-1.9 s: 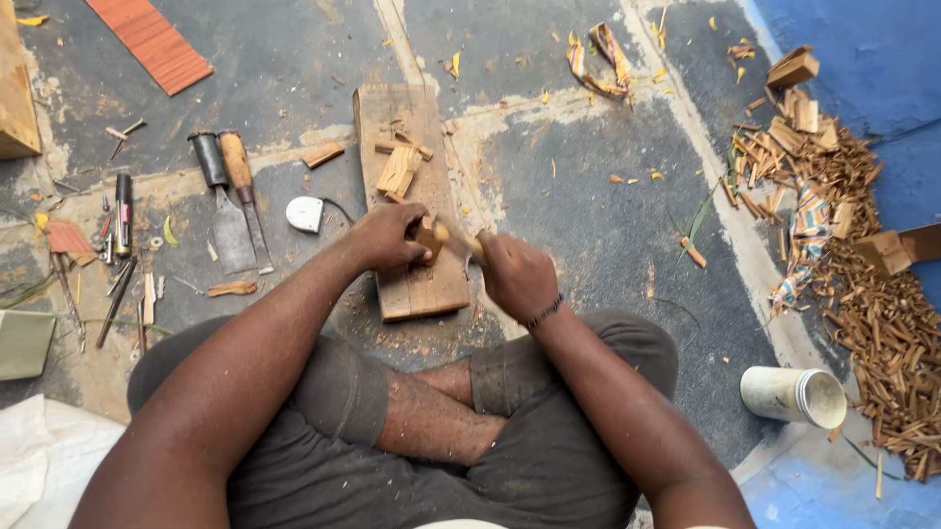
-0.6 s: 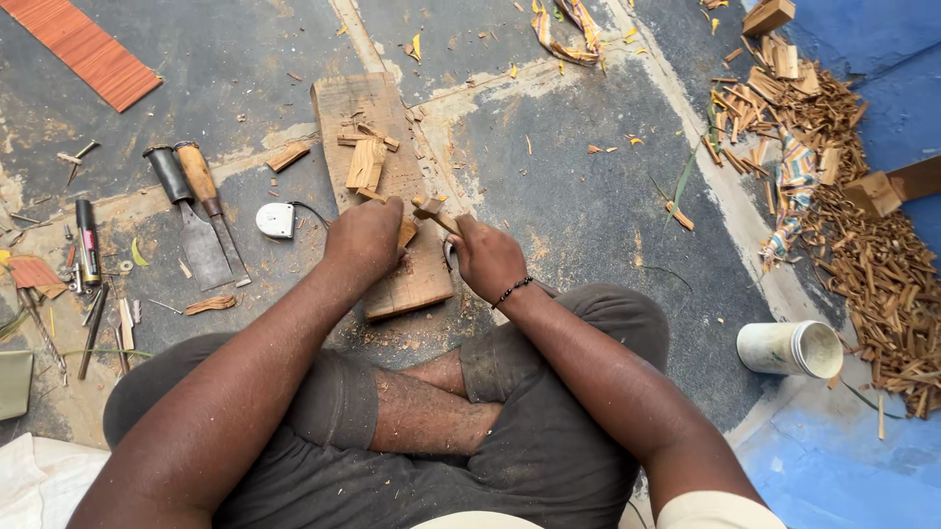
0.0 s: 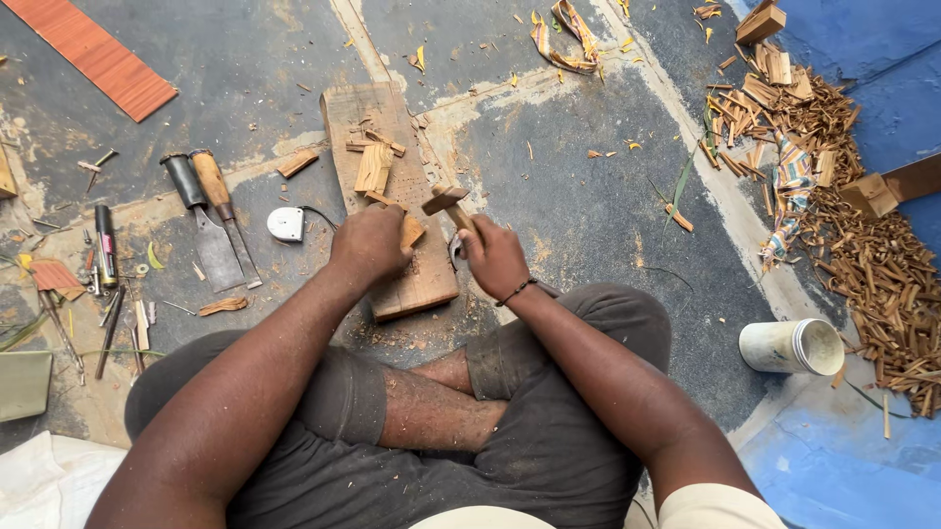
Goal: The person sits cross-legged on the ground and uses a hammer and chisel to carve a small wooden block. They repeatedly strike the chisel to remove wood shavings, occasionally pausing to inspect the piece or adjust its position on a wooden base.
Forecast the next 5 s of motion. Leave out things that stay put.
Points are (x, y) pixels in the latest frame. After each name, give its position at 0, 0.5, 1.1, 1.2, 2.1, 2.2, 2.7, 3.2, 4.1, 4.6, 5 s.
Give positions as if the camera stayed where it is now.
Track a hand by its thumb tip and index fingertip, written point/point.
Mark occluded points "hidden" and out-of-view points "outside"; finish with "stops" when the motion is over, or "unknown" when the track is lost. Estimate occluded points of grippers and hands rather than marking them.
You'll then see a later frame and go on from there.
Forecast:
small wooden-handled hammer: (457, 215) (470, 215) (454, 221) (458, 217) (456, 213) (447, 226) (455, 211) (489, 209) (448, 210) (447, 219) (445, 218)
small brown wooden block: (412, 231) (419, 221) (422, 221) (420, 220) (417, 221) (417, 223) (414, 222) (422, 213) (415, 214) stops
left hand: (405, 252)/(392, 227) (415, 241)/(415, 204) (425, 234)/(421, 211) (423, 233)/(419, 211) (417, 238)/(413, 212) (418, 237)/(412, 212) (415, 237)/(408, 210) (420, 227)/(415, 195) (418, 230)/(406, 203) (418, 234)/(406, 214) (418, 237)/(407, 211)
right hand: (463, 229)/(464, 227) (479, 236)/(483, 215) (467, 240)/(471, 218) (471, 239)/(475, 217) (468, 241)/(471, 218) (463, 246)/(466, 224) (469, 241)/(472, 219) (482, 227)/(487, 210) (468, 234)/(471, 212) (463, 241)/(467, 218) (467, 245)/(469, 224)

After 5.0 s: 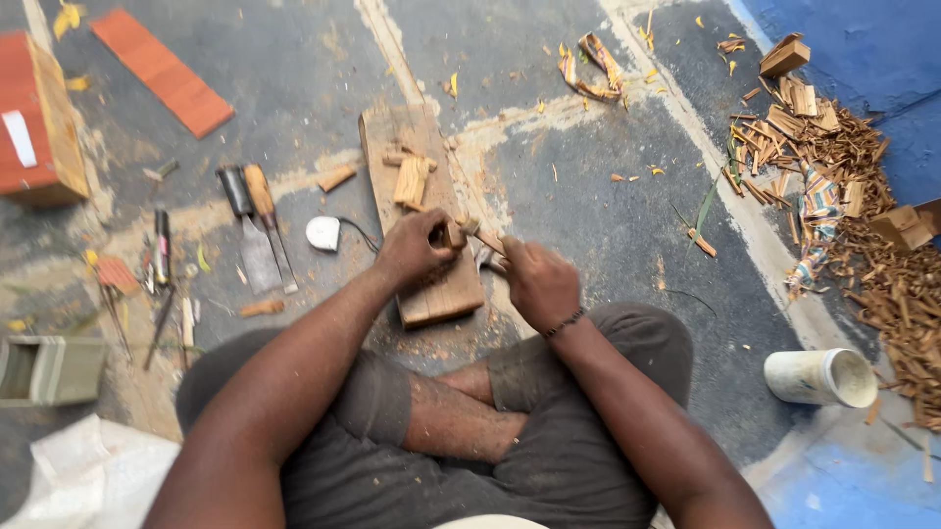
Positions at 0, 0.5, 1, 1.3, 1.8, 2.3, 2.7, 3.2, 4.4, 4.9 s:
small wooden-handled hammer: (484, 237) (512, 219) (534, 226) (505, 225) (497, 238) (488, 245) (486, 247) (543, 250) (602, 199) (558, 193)
small brown wooden block: (453, 235) (455, 237) (454, 237) (456, 235) (456, 238) (457, 237) (454, 236) (455, 233) (489, 222) (461, 238)
left hand: (455, 254)/(446, 229) (455, 255)/(444, 228) (454, 256)/(442, 232) (456, 253)/(442, 235) (457, 255)/(440, 234) (459, 254)/(441, 234) (456, 254)/(441, 235) (455, 252)/(441, 233) (470, 258)/(473, 243) (481, 225)/(481, 214)
right hand: (504, 262)/(507, 243) (523, 249)/(528, 232) (529, 255)/(539, 240) (521, 247)/(522, 243) (504, 265)/(509, 259) (496, 266)/(507, 261) (496, 267)/(508, 263) (517, 253)/(515, 248) (600, 204)/(578, 211) (561, 199)/(539, 216)

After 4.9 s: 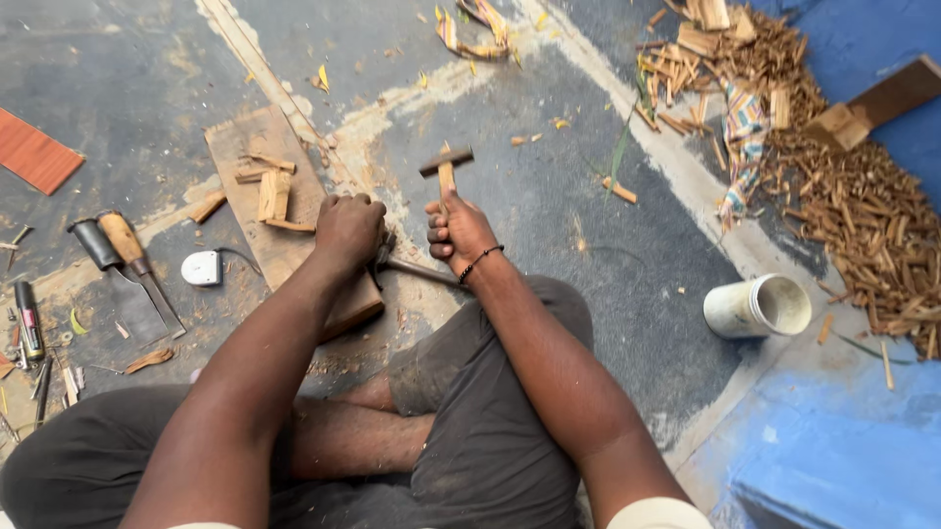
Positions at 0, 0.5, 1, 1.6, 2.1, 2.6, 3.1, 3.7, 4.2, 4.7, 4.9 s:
small wooden-handled hammer: (447, 178) (419, 198) (395, 230) (380, 246) (376, 252) (385, 250) stops
small brown wooden block: (344, 249) (309, 275) (274, 240) (260, 246) (237, 253) stops
thin wood sliver: (250, 176) (250, 176) (250, 176) (250, 176) (276, 172) (239, 168) (327, 302) (325, 299) (364, 357) hidden hidden
left hand: (381, 226)/(379, 215) (294, 290)/(290, 268) (291, 263)/(285, 232) (279, 267)/(276, 234) (263, 185)/(266, 165) (248, 176)/(237, 168) (318, 296)/(333, 290) (316, 287)/(312, 263) (321, 304)/(326, 282) (379, 359)/(386, 356) (385, 347)/(388, 349)
right hand: (451, 183)/(434, 206) (423, 217)/(414, 235) (397, 254)/(397, 266) (389, 274)/(390, 284) (386, 276)/(396, 279) (396, 270)/(401, 267) (398, 275)/(415, 273) (403, 272)/(414, 262) stops

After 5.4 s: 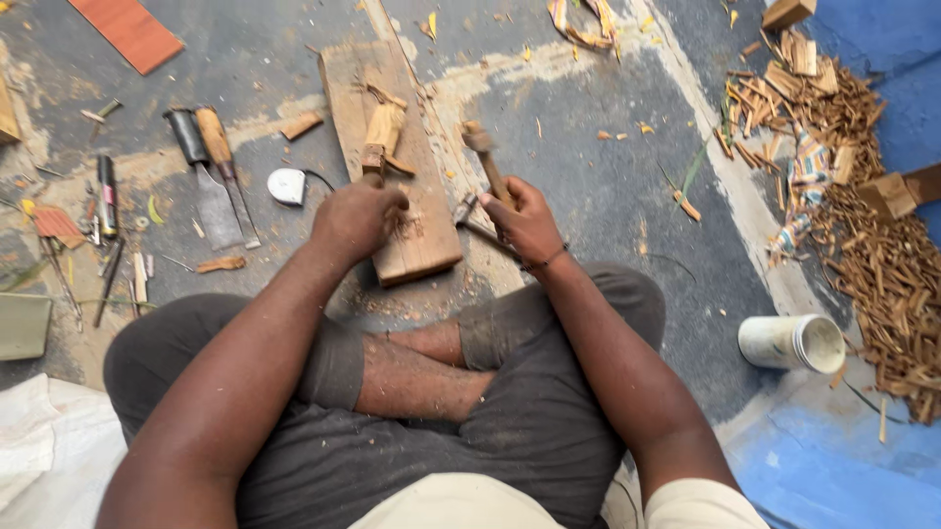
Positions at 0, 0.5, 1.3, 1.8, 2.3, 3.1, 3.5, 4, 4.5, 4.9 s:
small wooden-handled hammer: (487, 160) (474, 181) (464, 193) (449, 208) (451, 195) (481, 185) (480, 187) (478, 186) (460, 190) (444, 205)
thin wood sliver: hidden (415, 201) (414, 204) (412, 204) (411, 205) (423, 232) (412, 235) (419, 204) (417, 203) (368, 224)
left hand: (399, 216)/(406, 210) (404, 219)/(403, 205) (390, 212)/(397, 211) (387, 211)/(397, 209) (391, 211)/(398, 210) (425, 233)/(407, 213) (402, 225)/(408, 215) (409, 214)/(401, 210) (411, 212)/(402, 210) (406, 206)/(404, 203)
right hand: (483, 199)/(488, 202) (475, 209)/(481, 215) (464, 216)/(475, 215) (461, 224)/(471, 226) (461, 216)/(474, 214) (481, 209)/(492, 208) (481, 210)/(492, 220) (478, 216)/(485, 220) (463, 220)/(473, 218) (461, 229)/(474, 219)

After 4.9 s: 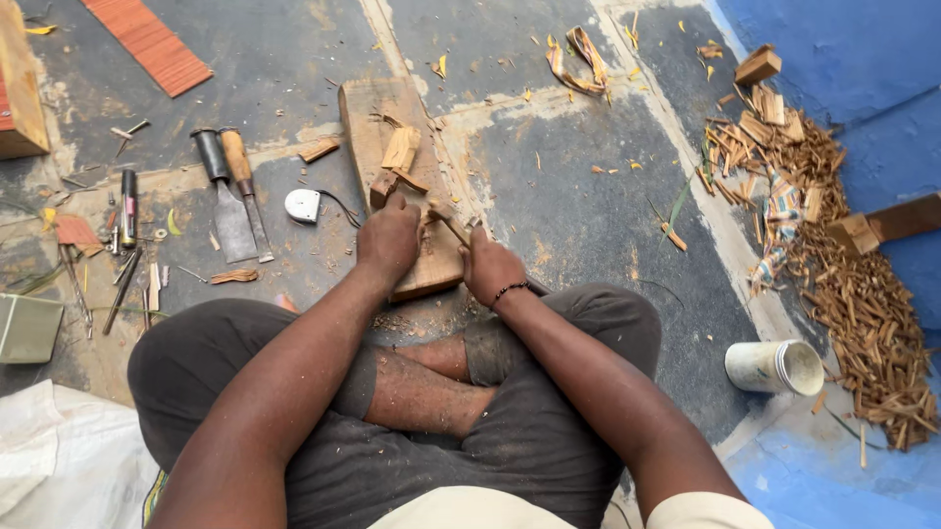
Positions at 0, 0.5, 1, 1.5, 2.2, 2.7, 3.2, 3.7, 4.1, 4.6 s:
small wooden-handled hammer: (450, 225) (444, 231) (423, 256) (423, 260) (438, 249) (433, 249) stops
thin wood sliver: (381, 240) (323, 264) (267, 287) stops
white tape measure: (303, 204) (303, 204) (303, 204) (301, 207) (311, 259) (284, 257) stops
left hand: (414, 226)/(412, 223) (325, 260)/(324, 247) (279, 218)/(280, 188) (297, 214)/(310, 198) (314, 213)/(308, 201) (122, 211)/(97, 207) (102, 217)/(105, 205) (107, 239)/(94, 222) (112, 236)/(108, 218) (110, 235)/(105, 224)
right hand: (466, 247)/(477, 239) (450, 248)/(462, 244) (437, 270)/(451, 259) (435, 279)/(447, 259) (450, 275)/(456, 249) (446, 281)/(451, 247) stops

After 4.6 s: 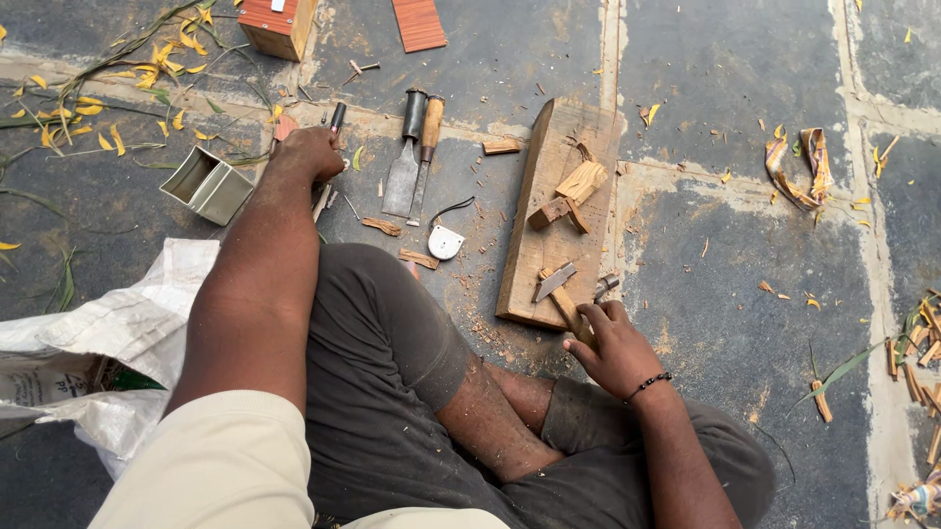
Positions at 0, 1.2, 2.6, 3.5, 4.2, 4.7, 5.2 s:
small brown wooden block: (548, 213) (548, 213) (559, 213) (561, 230) (560, 244) (556, 235) (562, 235)
black marker pen: (335, 123) (354, 117) (379, 144) stops
small metal washer: hidden hidden (558, 210) (558, 228) (559, 238) (553, 235) hidden
left hand: (330, 164)/(330, 153) (338, 152)/(337, 147) (551, 219)/(549, 211) (553, 238)/(555, 215) (553, 222)/(562, 208) (550, 227)/(555, 217) (545, 225)/(552, 216)
right hand: (566, 343)/(583, 305) (564, 343)/(579, 309) (568, 322)/(584, 304) (563, 326)/(583, 302) (565, 244)/(576, 227) (555, 236)/(559, 231) (575, 230)/(575, 234)

